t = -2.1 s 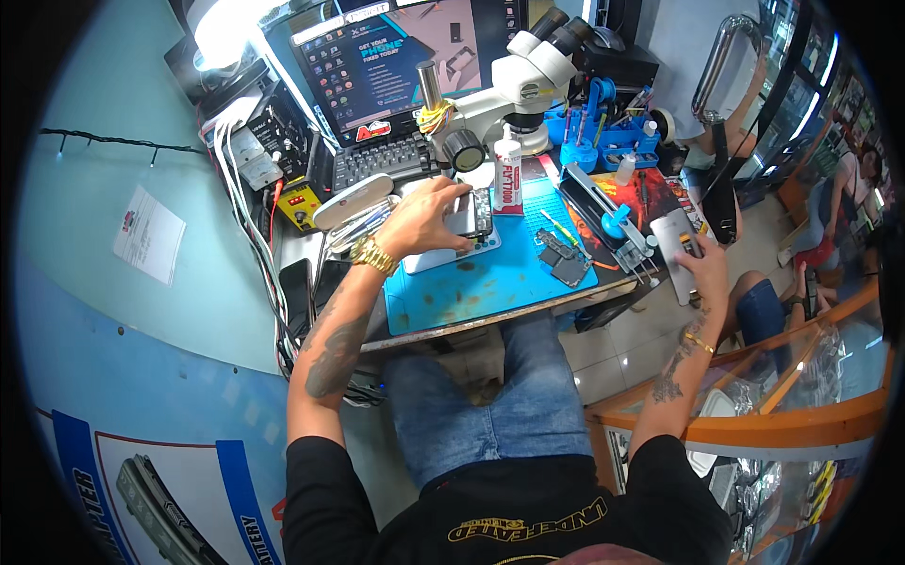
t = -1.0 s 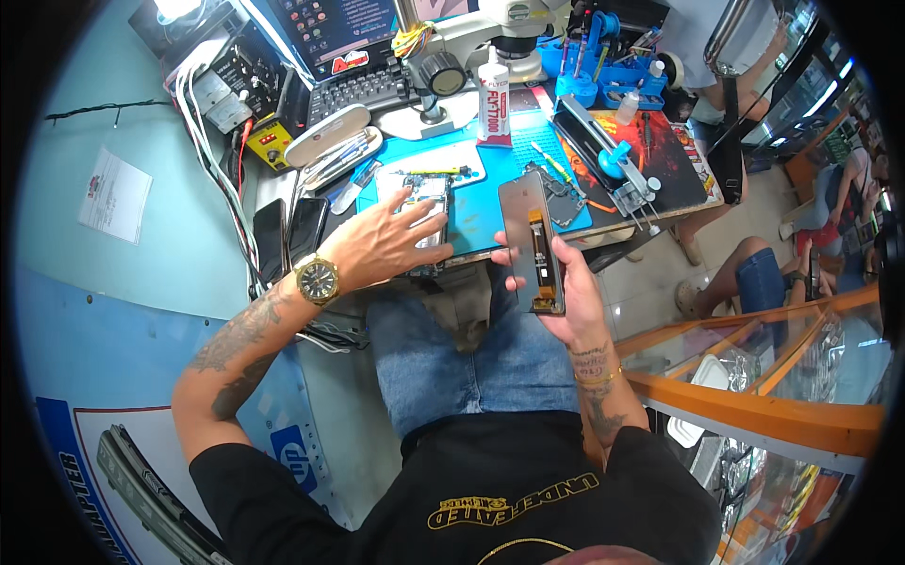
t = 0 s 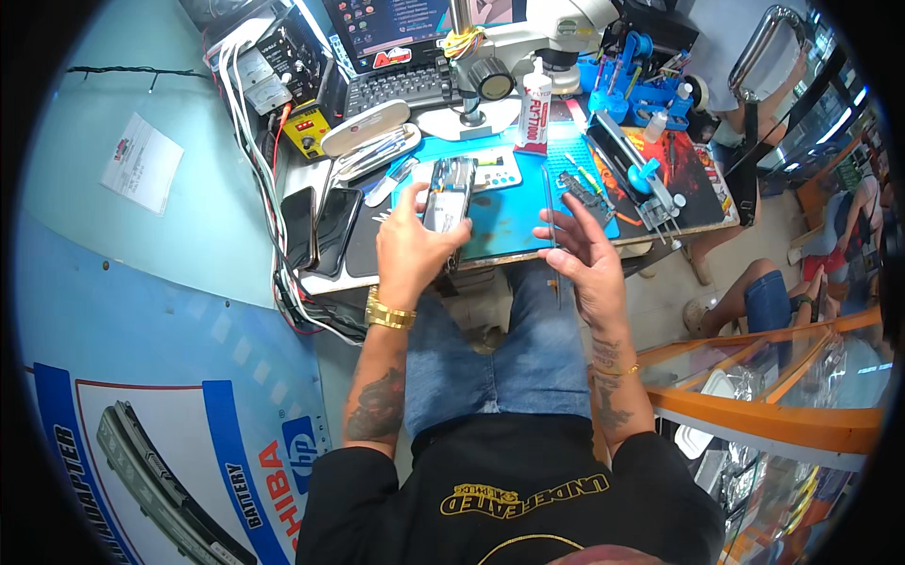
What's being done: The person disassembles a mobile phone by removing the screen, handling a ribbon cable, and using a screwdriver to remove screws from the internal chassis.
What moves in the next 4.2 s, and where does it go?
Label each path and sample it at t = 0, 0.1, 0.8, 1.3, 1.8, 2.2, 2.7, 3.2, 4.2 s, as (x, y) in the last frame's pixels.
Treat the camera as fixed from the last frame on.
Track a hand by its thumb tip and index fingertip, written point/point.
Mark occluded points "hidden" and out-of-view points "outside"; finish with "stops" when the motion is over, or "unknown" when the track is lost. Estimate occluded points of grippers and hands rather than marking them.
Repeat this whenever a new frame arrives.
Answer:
open phone chassis: (448, 205) (435, 204) (418, 236) (427, 232) (436, 234) (448, 239) (433, 245) (458, 288) (470, 312)
phone screen with orange ribbon cable: (552, 233) (543, 250) (494, 292) (488, 299) (487, 302) (500, 287) (515, 275) (525, 287) (532, 286)
left hand: (463, 225)/(422, 184) (439, 214)/(413, 180) (404, 264)/(410, 201) (422, 261)/(405, 196) (432, 265)/(409, 194) (440, 271)/(421, 199) (453, 304)/(408, 197) (479, 355)/(455, 239) (495, 375)/(461, 263)
right hand: (547, 255)/(563, 196) (543, 269)/(560, 207) (489, 327)/(520, 239) (484, 337)/(524, 240) (483, 340)/(524, 240) (493, 328)/(538, 230) (506, 335)/(574, 212) (510, 357)/(592, 208) (516, 359)/(595, 201)

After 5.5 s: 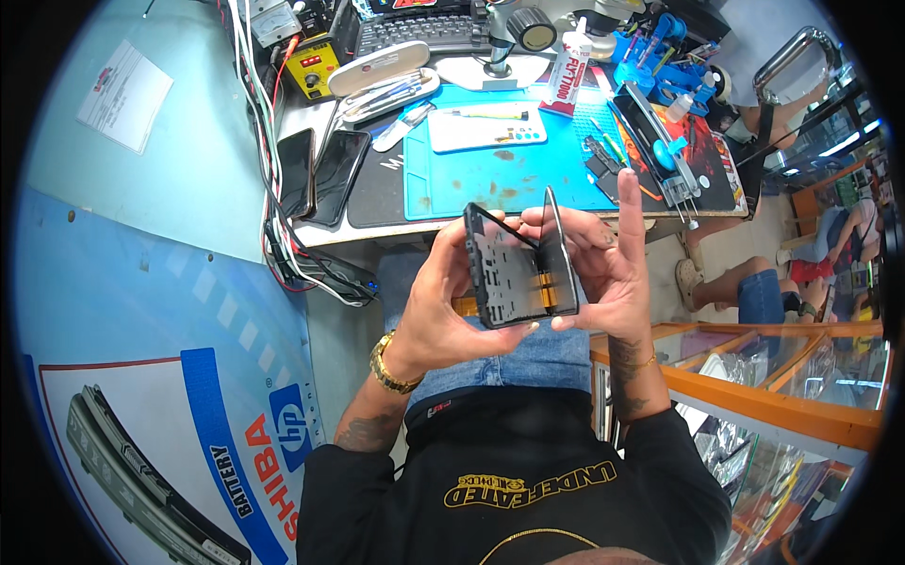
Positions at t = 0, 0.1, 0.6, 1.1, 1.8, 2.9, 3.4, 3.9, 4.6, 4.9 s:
open phone chassis: (503, 268) (497, 274) (497, 279) (499, 281) (471, 281) (510, 291) (513, 286) (521, 291) (544, 289) (542, 292)
phone screen with orange ribbon cable: (559, 256) (565, 256) (531, 271) (579, 262) (595, 264) (565, 272) (560, 272) (577, 270) (584, 268) (564, 274)
left hand: (526, 336)/(496, 220) (524, 339)/(492, 226) (528, 342)/(500, 232) (529, 346)/(494, 232) (509, 337)/(475, 233) (534, 351)/(506, 241) (534, 348)/(506, 235) (540, 345)/(513, 235) (544, 333)/(523, 233) (554, 348)/(525, 238)
right hand: (546, 332)/(615, 165) (547, 335)/(623, 166) (543, 337)/(606, 169) (557, 339)/(657, 174) (565, 350)/(675, 177) (553, 343)/(647, 172) (551, 343)/(643, 170) (560, 339)/(648, 172) (565, 339)/(657, 172) (560, 348)/(641, 177)

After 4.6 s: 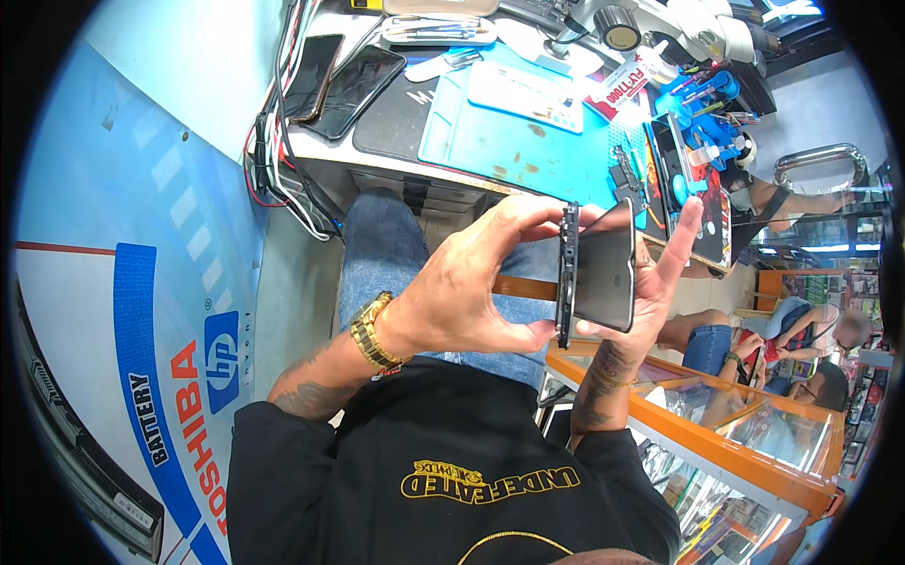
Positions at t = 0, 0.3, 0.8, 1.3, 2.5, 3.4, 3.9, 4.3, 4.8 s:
open phone chassis: (567, 275) (559, 278) (473, 231) (454, 203) (517, 237) (513, 246) (514, 237) (496, 279) (504, 289)
phone screen with orange ribbon cable: (605, 267) (582, 266) (480, 224) (459, 193) hidden hidden hidden hidden hidden
left hand: (547, 322)/(570, 211) (550, 339)/(563, 217) (471, 271)/(462, 156) (431, 205)/(455, 148) (498, 170)/(560, 196) (493, 181)/(561, 206) (523, 271)/(563, 241) (507, 320)/(531, 285) (498, 331)/(529, 292)
right hand: (570, 333)/(695, 204) (565, 341)/(677, 202) (524, 323)/(560, 222) (523, 261)/(534, 237) (516, 328)/(522, 286) (519, 325)/(520, 306) (578, 378)/(631, 253) (517, 302)/(517, 256) (523, 306)/(526, 285)

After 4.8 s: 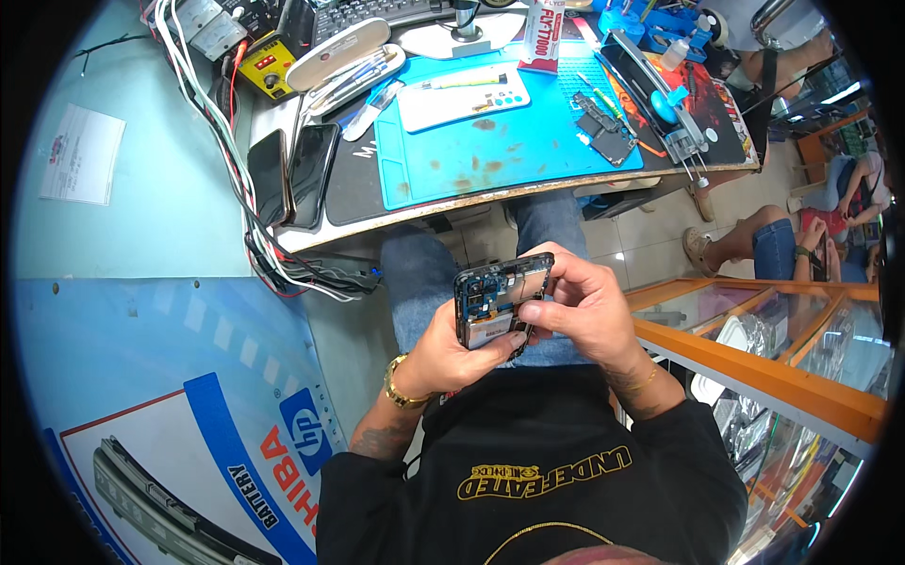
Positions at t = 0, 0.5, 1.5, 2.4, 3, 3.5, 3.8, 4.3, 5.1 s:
open phone chassis: (502, 301) (509, 304) (504, 307) (506, 298) (474, 291) (446, 173) (468, 158) (469, 156) (461, 164)
yellow-green screwdriver: (467, 82) (467, 82) (467, 82) (467, 82) (467, 82) (446, 86) (486, 64) (623, 112) (611, 122)
small black phone bottom cover: (600, 113) (600, 113) (600, 113) (600, 113) (600, 113) (600, 113) (600, 113) (600, 113) (593, 130)
left hand: (516, 339)/(532, 291) (529, 350)/(542, 297) (523, 365)/(518, 297) (523, 367)/(532, 272) (477, 307)/(471, 269) (439, 187)/(448, 152) (462, 169)/(470, 136) (453, 173)/(455, 133) (602, 188)/(604, 163)
right hand: (521, 313)/(518, 292) (524, 308)/(523, 292) (513, 324)/(510, 298) (500, 317)/(491, 291) (527, 159)/(522, 135) (476, 82)/(474, 78) (524, 69)/(518, 64) (629, 139)/(633, 126) (601, 130)/(611, 124)

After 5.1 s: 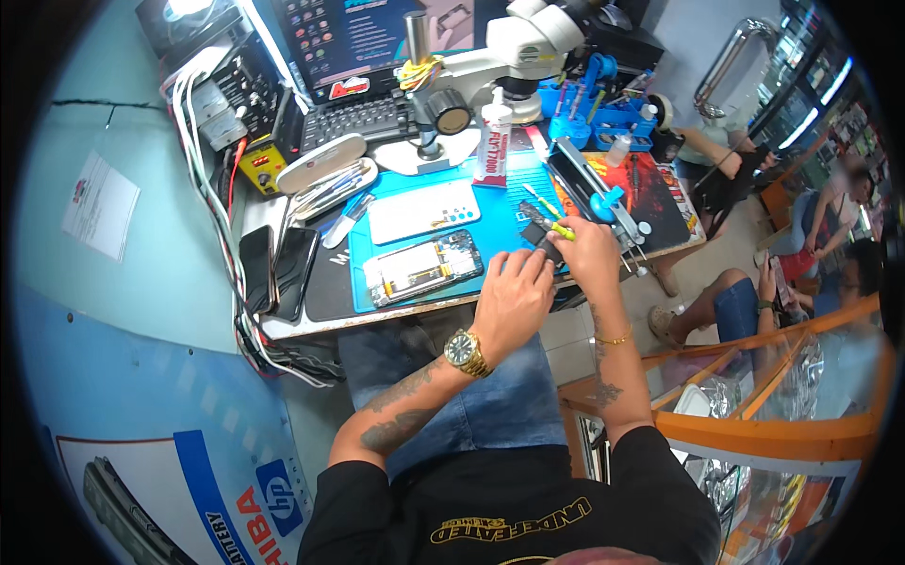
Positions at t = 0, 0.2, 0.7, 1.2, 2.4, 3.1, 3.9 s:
yellow-green screwdriver: (557, 226) (562, 220) (446, 280) (366, 237) (390, 278) (391, 254) (395, 264)
small black phone bottom cover: (537, 237) (509, 256) (417, 316) (381, 284) (383, 279) (383, 278) (372, 285)
left hand: (547, 289)/(548, 266) (505, 309)/(506, 283) (402, 327)/(397, 308) (382, 312)/(373, 297) (407, 325)/(392, 296) (402, 317)/(395, 291) (359, 277)/(346, 258)
right hand: (550, 233)/(559, 227) (561, 227)/(568, 222) (435, 291)/(446, 283) (374, 263)/(383, 260) (403, 278)/(387, 265) (400, 266)/(394, 255) (413, 257)/(420, 255)

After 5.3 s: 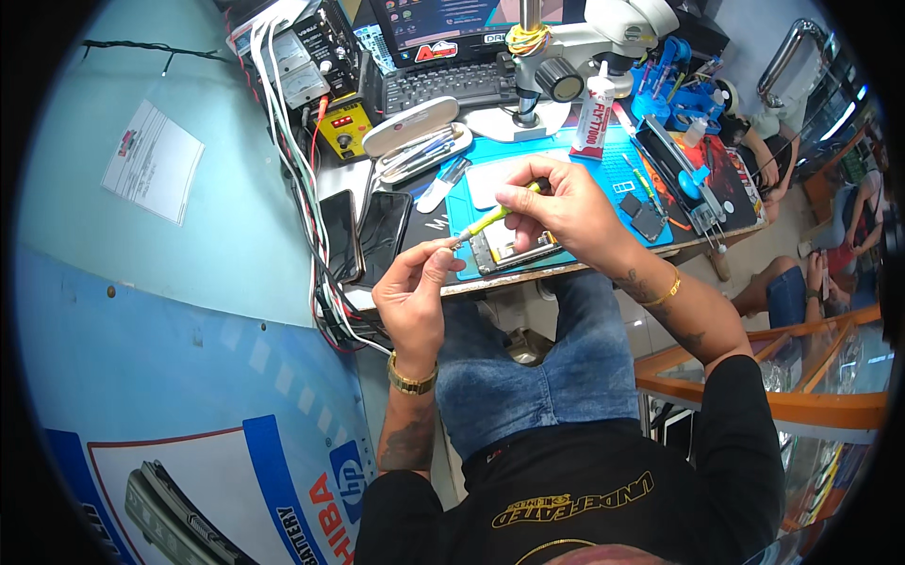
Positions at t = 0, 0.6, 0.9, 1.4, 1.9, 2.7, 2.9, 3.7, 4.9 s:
yellow-green screwdriver: (491, 218) (494, 236) (495, 243) (513, 221) (499, 232) (492, 250) (494, 248) (485, 213) (657, 207)
left hand: (445, 254)/(444, 244) (424, 253)/(435, 246) (427, 253)/(443, 246) (489, 263)/(475, 231) (493, 265)/(476, 231) (486, 266)/(465, 231) (488, 265)/(465, 229) (474, 252)/(455, 218) (516, 202)/(513, 185)
right hand: (499, 193)/(498, 200) (519, 239)/(518, 221) (524, 250)/(516, 234) (523, 225)/(500, 201) (506, 229)/(486, 208) (473, 228)/(463, 210) (475, 229)/(468, 210) (477, 208)/(486, 195) (653, 220)/(655, 203)

